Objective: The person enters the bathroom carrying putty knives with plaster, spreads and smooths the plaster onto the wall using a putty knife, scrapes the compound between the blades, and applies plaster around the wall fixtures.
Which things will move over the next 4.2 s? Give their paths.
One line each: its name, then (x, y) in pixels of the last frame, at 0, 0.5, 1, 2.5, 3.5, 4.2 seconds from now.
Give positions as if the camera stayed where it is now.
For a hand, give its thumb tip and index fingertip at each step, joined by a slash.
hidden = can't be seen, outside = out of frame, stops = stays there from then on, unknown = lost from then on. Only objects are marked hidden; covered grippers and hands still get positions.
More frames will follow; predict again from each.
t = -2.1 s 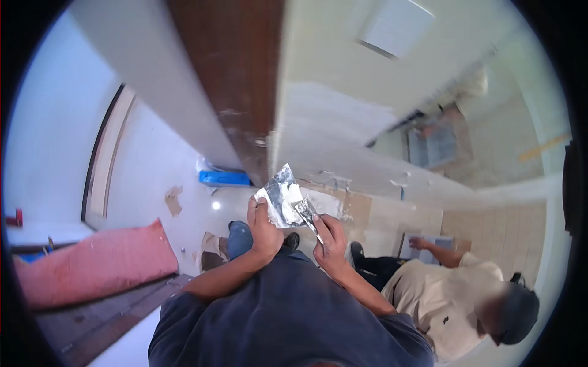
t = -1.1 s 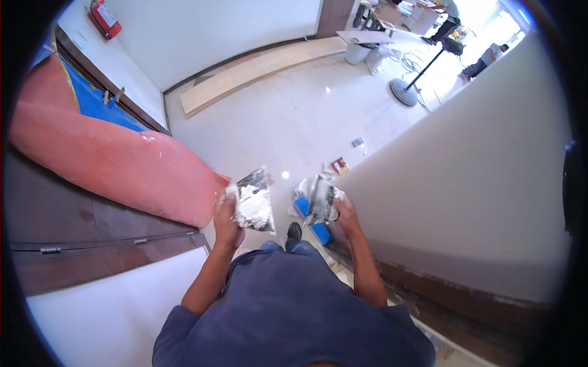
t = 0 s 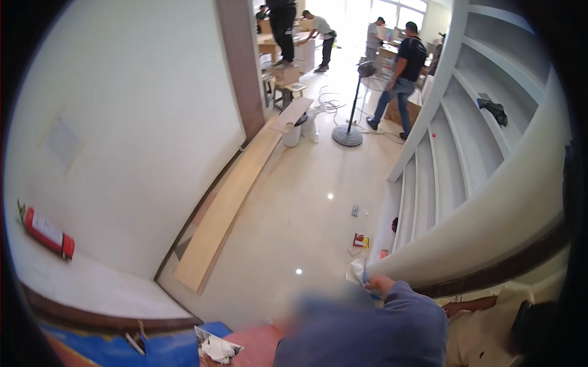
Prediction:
putty knife heaped with plaster: (217, 348) (170, 278) (148, 213) (182, 206) (359, 281) (390, 272)
plaster-smeared steel putty knife: (369, 288) (305, 253) (249, 209) (276, 311) hidden (329, 363)
left hand: (203, 355)/(201, 345) (160, 284)/(163, 277) (138, 213)/(144, 208) (174, 197)/(183, 194) (361, 262)/(367, 265) (392, 255)/(395, 259)
right hand: (361, 286)/(369, 282) (301, 245)/(310, 248) (247, 203)/(254, 209) (284, 307)/(282, 315) (314, 355)/(312, 357) (342, 366)/(335, 366)

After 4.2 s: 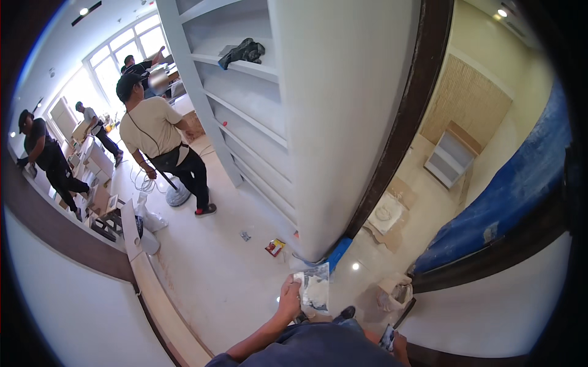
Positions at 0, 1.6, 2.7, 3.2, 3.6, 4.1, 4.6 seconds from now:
putty knife heaped with plaster: (314, 288) (435, 174) (415, 156) (427, 157) (435, 148) (436, 154) (429, 157)
plaster-smeared steel putty knife: (389, 338) (457, 225) (458, 163) (466, 166) (467, 166) (465, 158) (463, 158)
left hand: (299, 279)/(305, 275) (431, 164)/(432, 166) (408, 148)/(408, 148) (424, 151)/(420, 150) (433, 143)/(429, 141) (433, 150)/(429, 148) (426, 153)/(423, 151)
right hand: (398, 329)/(395, 333) (465, 226)/(460, 221) (462, 160)/(458, 159) (469, 165)/(465, 163) (471, 165)/(466, 162) (469, 154)/(464, 153) (466, 154)/(462, 153)

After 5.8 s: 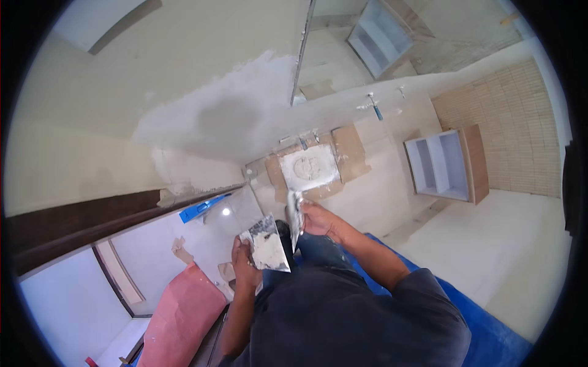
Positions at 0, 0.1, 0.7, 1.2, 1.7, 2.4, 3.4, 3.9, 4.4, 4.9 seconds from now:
putty knife heaped with plaster: (266, 246) (267, 242) (261, 211) (265, 215) (262, 221) (253, 226) (251, 224) (243, 225) (250, 224) (252, 222)
plaster-smeared steel putty knife: (294, 217) (284, 217) (282, 180) (254, 188) (256, 201) (243, 207) (245, 200) (239, 199) (248, 199) (250, 197)
small plastic bottle with blue label: (250, 172) (250, 172) (250, 172) (250, 172) (250, 172) (263, 175) (369, 181) (378, 223) (378, 238) (377, 239)
left hand: (244, 239)/(250, 231) (249, 234)/(254, 226) (247, 204)/(249, 197) (252, 208)/(255, 202) (249, 213)/(253, 209) (241, 221)/(243, 216) (239, 216)/(241, 211) (233, 216)/(234, 210) (241, 214)/(242, 208) (242, 213)/(244, 206)
right hand: (298, 202)/(287, 202) (286, 202)/(276, 200) (293, 168)/(280, 169) (266, 188)/(257, 191) (269, 192)/(264, 185) (267, 174)/(268, 168) (378, 179)/(383, 178) (388, 223)/(392, 223) (387, 241)/(389, 242) (386, 241)/(389, 242)

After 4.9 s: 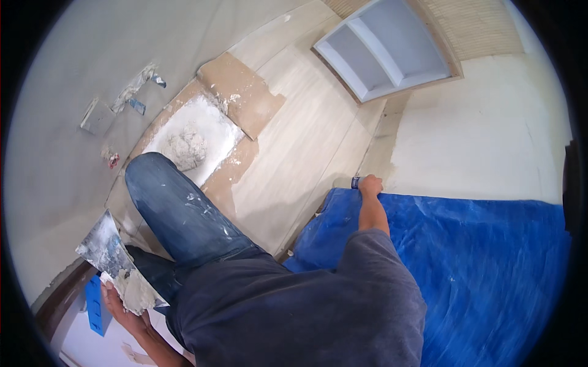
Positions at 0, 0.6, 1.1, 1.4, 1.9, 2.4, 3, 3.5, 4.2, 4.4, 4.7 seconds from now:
putty knife heaped with plaster: (137, 291) (128, 283) (126, 283) (127, 286) (132, 283) (136, 281) (121, 267) (103, 277) (122, 274) (115, 273) (96, 277)
plaster-smeared steel putty knife: (103, 245) (98, 246) (90, 259) (92, 263) (90, 263) (97, 223) (116, 240) (117, 232) (108, 236) (124, 240) (121, 230)
small plastic bottle with blue label: (355, 183) (368, 195) stops
left hand: (106, 284)/(107, 268) (101, 285)/(98, 267) (107, 289)/(101, 270) (105, 288)/(103, 267) (111, 288)/(111, 271) (118, 293)/(118, 275) (104, 274)/(105, 254) (98, 283)/(94, 267) (113, 282)/(106, 266) (105, 287)/(100, 271) (95, 298)/(91, 280)
right hand: (366, 180)/(371, 178) (190, 157)/(192, 154) (114, 268)/(84, 248) (114, 258)/(90, 246) (108, 245)/(106, 254) (110, 205)/(104, 210) (103, 210)/(99, 229) (104, 207)/(108, 209) (98, 209)/(101, 218) (106, 220)/(111, 222) (113, 207)/(113, 209)

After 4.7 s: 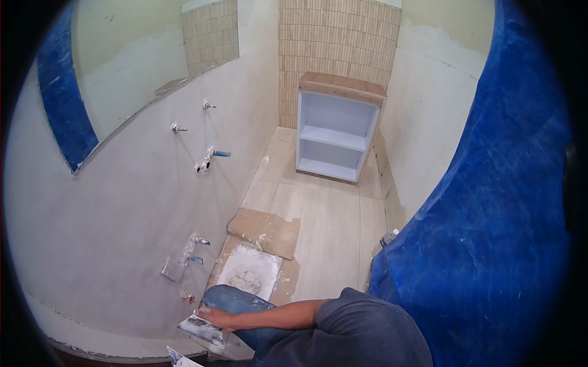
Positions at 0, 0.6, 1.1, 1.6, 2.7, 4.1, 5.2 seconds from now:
putty knife heaped with plaster: (181, 360) (181, 361) (178, 358) (178, 361) (186, 360) (188, 356) (196, 365)
plaster-smeared steel putty knife: (202, 328) (194, 325) (179, 309) (185, 291) (198, 291) (193, 343) (173, 296)
left hand: outside/(176, 363) outside outside outside outside/(181, 366) (169, 356)/(170, 349) outside/(179, 359)
right hand: (194, 311)/(194, 316) (200, 312)/(187, 302) (193, 302)/(178, 299) (199, 290)/(198, 297) (204, 281)/(193, 285) (208, 336)/(199, 343) (178, 279)/(167, 286)

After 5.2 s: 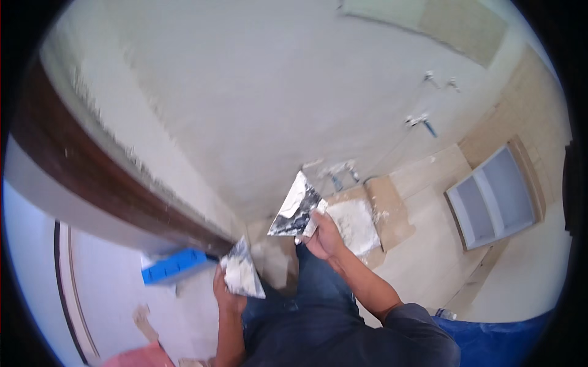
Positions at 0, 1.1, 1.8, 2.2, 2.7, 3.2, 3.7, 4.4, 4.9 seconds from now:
putty knife heaped with plaster: (241, 272) (228, 280) (230, 283) (231, 283) (232, 282) (238, 279) (240, 277) (245, 276) (241, 279)
plaster-smeared steel putty knife: (298, 207) outside (310, 2) (337, 11) (290, 0) outside outside outside hidden
left hand: (218, 264)/(232, 254) (206, 275)/(217, 266) (208, 276)/(219, 270) (205, 277)/(218, 268) (208, 276)/(220, 268) (212, 272)/(225, 265) (223, 271)/(227, 262) (226, 272)/(231, 264) (222, 274)/(226, 265)
right hand: (320, 199)/(300, 194) (360, 1)/outside (299, 24)/(309, 11) (334, 22)/(343, 11) (298, 22)/(308, 4) (290, 2)/outside outside outside unknown

